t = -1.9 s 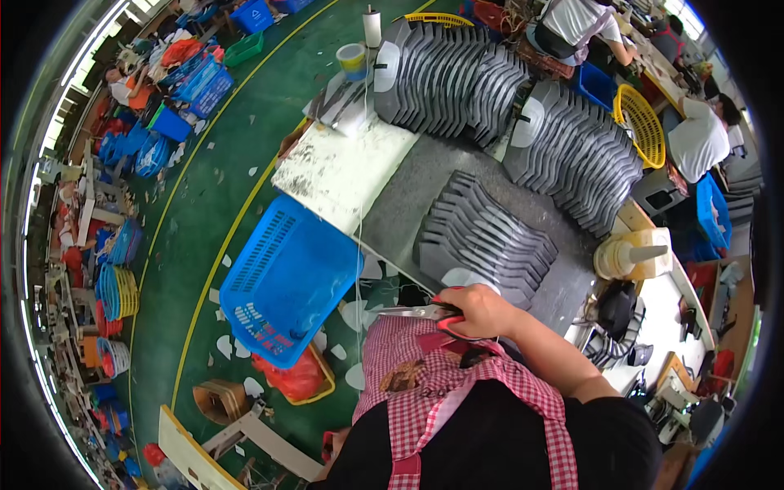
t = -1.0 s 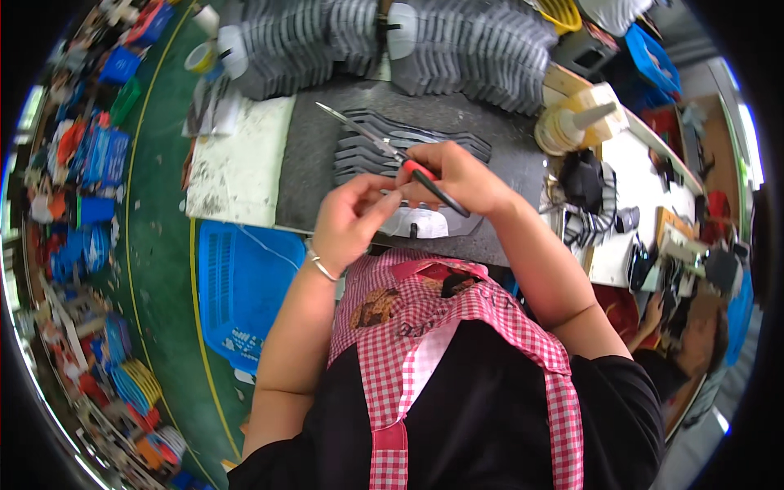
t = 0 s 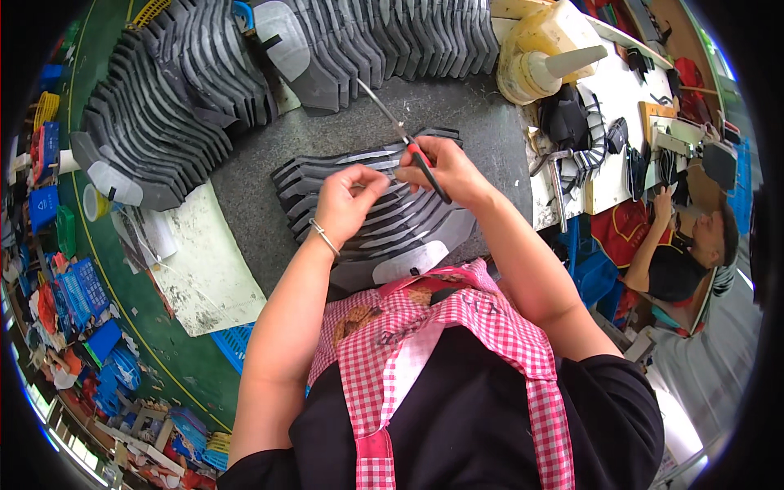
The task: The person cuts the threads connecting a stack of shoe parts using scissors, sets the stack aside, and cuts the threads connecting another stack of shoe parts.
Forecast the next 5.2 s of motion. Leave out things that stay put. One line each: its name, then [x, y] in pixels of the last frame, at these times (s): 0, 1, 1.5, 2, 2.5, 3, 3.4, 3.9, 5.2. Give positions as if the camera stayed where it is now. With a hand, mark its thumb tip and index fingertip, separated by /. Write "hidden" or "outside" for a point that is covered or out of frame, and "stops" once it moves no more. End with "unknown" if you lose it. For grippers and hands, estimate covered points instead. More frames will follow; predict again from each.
red-handled scissors: [405, 137] [401, 122] [395, 134] [369, 150] [411, 119] [403, 134] [366, 156] [384, 123] [393, 146]
white thread: [388, 180] [330, 155] [331, 161] [317, 159] [368, 155] [327, 158] [310, 168] [367, 155] [322, 176]
left hand: [385, 187]/[382, 180] [327, 170]/[315, 171] [320, 171]/[303, 172] [310, 171]/[307, 169] [362, 178]/[362, 175] [322, 174]/[309, 179] [307, 180]/[299, 183] [368, 174]/[367, 171] [318, 188]/[304, 193]
right hand: [399, 175]/[407, 169] [414, 140]/[418, 124] [409, 149]/[412, 120] [390, 160]/[389, 136] [409, 150]/[420, 139] [415, 151]/[420, 134] [381, 167]/[387, 138] [376, 166]/[385, 154] [409, 158]/[415, 126]

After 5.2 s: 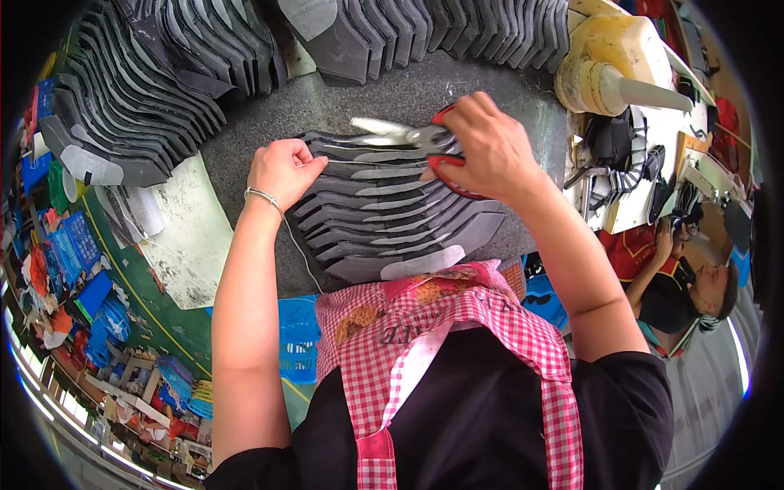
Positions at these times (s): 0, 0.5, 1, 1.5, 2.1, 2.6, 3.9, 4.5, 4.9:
red-handled scissors: [419, 137] [382, 141] [450, 135] [424, 145] [385, 151] [438, 150] [445, 161] [443, 160] [380, 195]
white thread: [328, 160] [313, 163] [342, 205] [334, 174] [366, 195] [340, 210] [383, 219] [341, 202] [324, 203]
left hand: [323, 166]/[306, 170] [309, 172]/[308, 170] [335, 211]/[334, 211] [324, 180]/[307, 184] [356, 199]/[356, 196] [335, 213]/[331, 216] [375, 225]/[376, 222] [339, 204]/[322, 208] [319, 209]/[316, 209]
right hand: [435, 156]/[451, 118] [402, 161]/[417, 146] [453, 165]/[461, 141] [442, 169]/[452, 133] [382, 201]/[400, 181] [449, 171]/[456, 153] [444, 191]/[457, 170] [459, 182]/[466, 154] [405, 205]/[411, 178]

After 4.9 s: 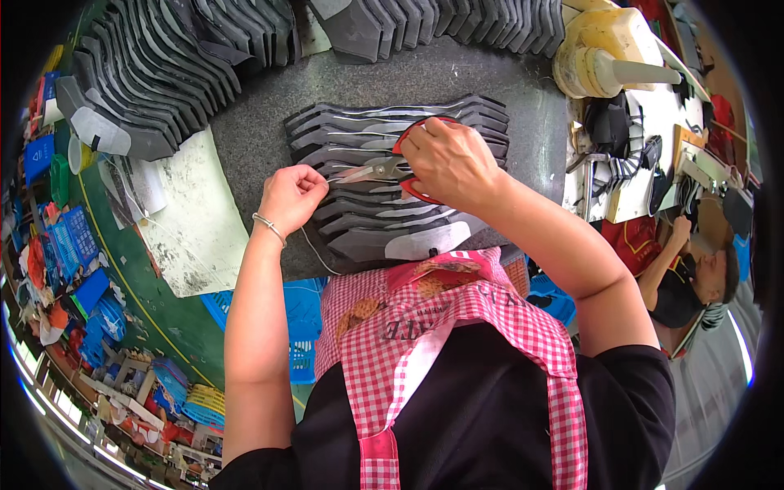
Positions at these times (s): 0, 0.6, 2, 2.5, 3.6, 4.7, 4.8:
red-handled scissors: [386, 169] [451, 137] [391, 187] [465, 158] [387, 193] [449, 175] [445, 182]
white thread: [328, 183] [382, 204] [328, 189] [374, 221] [328, 200] [352, 213] [354, 210]
left hand: [323, 189]/[320, 189] [377, 210]/[377, 210] [323, 195]/[322, 196] [368, 227]/[367, 227] [325, 206]/[320, 209] [348, 214]/[333, 219] [344, 211]/[326, 216]
right hand: [411, 179]/[417, 152] [448, 175]/[459, 157] [415, 198]/[424, 177] [458, 189]/[469, 175] [415, 193]/[415, 182] [463, 193]/[469, 170] [456, 201]/[465, 173]

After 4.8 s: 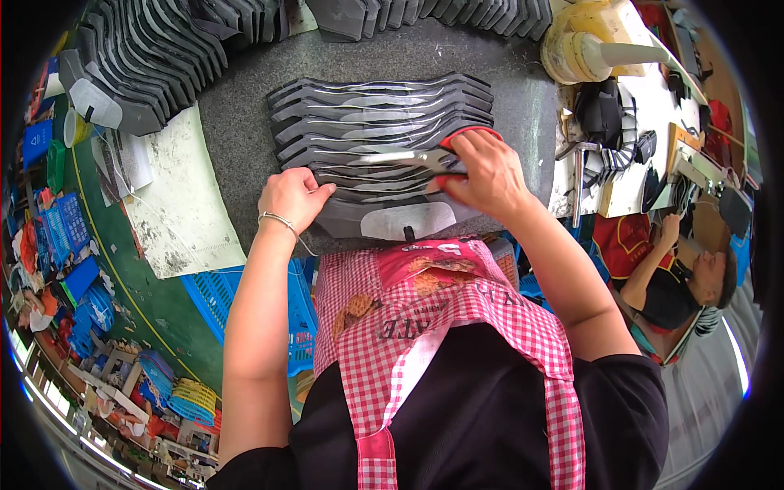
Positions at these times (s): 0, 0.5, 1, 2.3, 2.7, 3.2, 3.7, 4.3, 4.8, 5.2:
red-handled scissors: [430, 158] [372, 183] [456, 153] [374, 189] [544, 42] [562, 31] [646, 90] [505, 31] [361, 32] [388, 7]
white thread: [337, 186] [315, 193] [369, 218] [319, 198] [279, 106] [296, 8] [312, 418] [331, 291] [316, 92] [339, 65]
long stack of gray shoe parts: [426, 10] [426, 10] [426, 10] [426, 10] [426, 10] outside [378, 149] [373, 130] [386, 159] [386, 159]
left hand: [327, 190]/[309, 195] [311, 198]/[307, 198] [362, 225]/[361, 223] [314, 203]/[310, 204] [304, 34]/[306, 32] outside [325, 404]/[319, 406] [402, 296]/[404, 293] [303, 109]/[303, 106] [329, 71]/[330, 72]
right hand: [442, 178]/[451, 149] [396, 184]/[404, 171] [441, 194]/[451, 184] [403, 194]/[407, 179] [499, 37]/[526, 50] outside/[547, 18] [610, 82]/[571, 56] [471, 62]/[496, 47] [346, 92]/[366, 74] [377, 48]/[402, 31]

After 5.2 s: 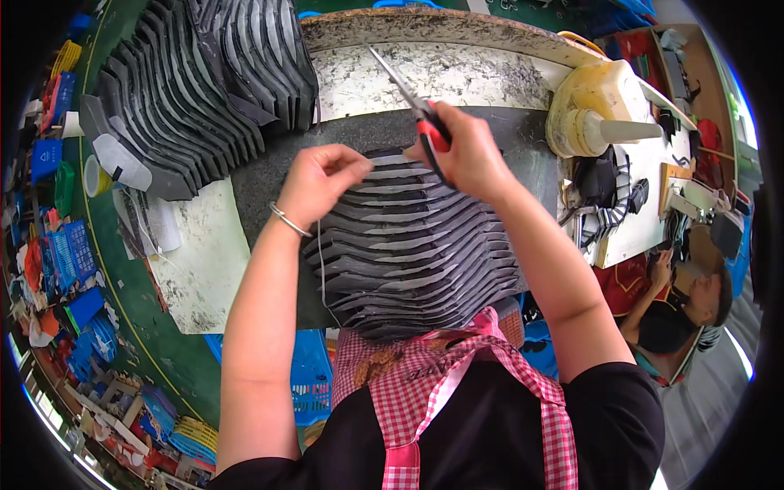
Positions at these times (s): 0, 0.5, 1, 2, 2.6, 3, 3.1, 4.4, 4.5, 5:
red-handled scissors: [419, 108] [427, 110] [421, 118] [393, 96] [436, 127] [436, 134] [428, 143] [451, 133] [443, 136] [418, 156]
white thread: [374, 164] [340, 164] [348, 161] [372, 154] [340, 172] [346, 167] [347, 168] [341, 194] [340, 189] [343, 176]
left hand: [363, 168]/[363, 167] [333, 166]/[321, 171] [337, 166]/[315, 166] [364, 158]/[366, 154] [333, 176]/[324, 180] [337, 172]/[321, 172] [337, 171]/[320, 172] [335, 194]/[333, 198] [335, 190]/[328, 194] [331, 179]/[311, 182]
right hand: [409, 152]/[431, 133] [444, 140]/[447, 113] [438, 140]/[446, 112] [378, 149]/[388, 136] [451, 157]/[456, 132] [456, 157]/[462, 129] [447, 161]/[453, 129] [458, 163]/[464, 143] [457, 166]/[461, 143] [436, 170]/[447, 142]

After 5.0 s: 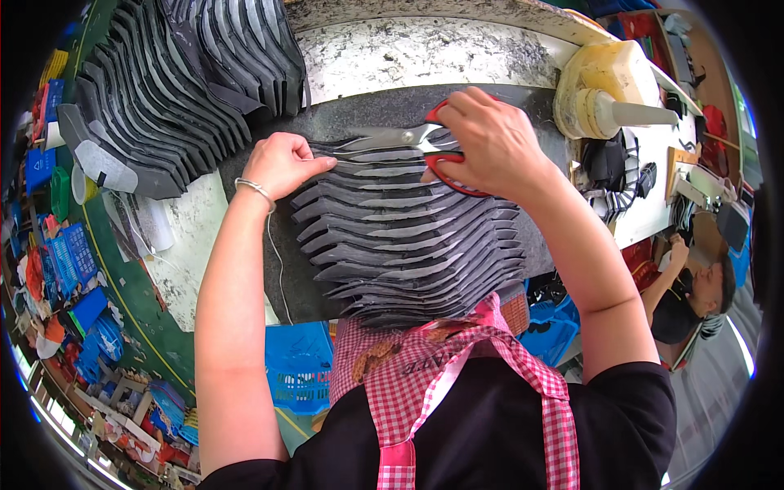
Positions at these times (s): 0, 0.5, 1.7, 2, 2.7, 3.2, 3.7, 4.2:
red-handled scissors: [416, 137] [395, 120] [385, 163] [381, 150] [449, 145] [428, 160] [382, 174] [445, 152]
white thread: [337, 160] [336, 157] [319, 176] [310, 169] [342, 201] [343, 184] [312, 182] [368, 221]
left hand: [324, 165]/[303, 169] [329, 166]/[331, 166] [313, 177]/[306, 181] [307, 176]/[306, 177] [334, 204]/[327, 209] [327, 188]/[305, 192] [310, 190]/[309, 192] [364, 226]/[361, 226]
right hand: [437, 153]/[449, 122] [397, 155]/[413, 139] [409, 176]/[424, 148] [405, 170]/[421, 154] [462, 177]/[471, 152] [455, 179]/[463, 146] [409, 192]/[424, 169] [448, 195]/[459, 166]

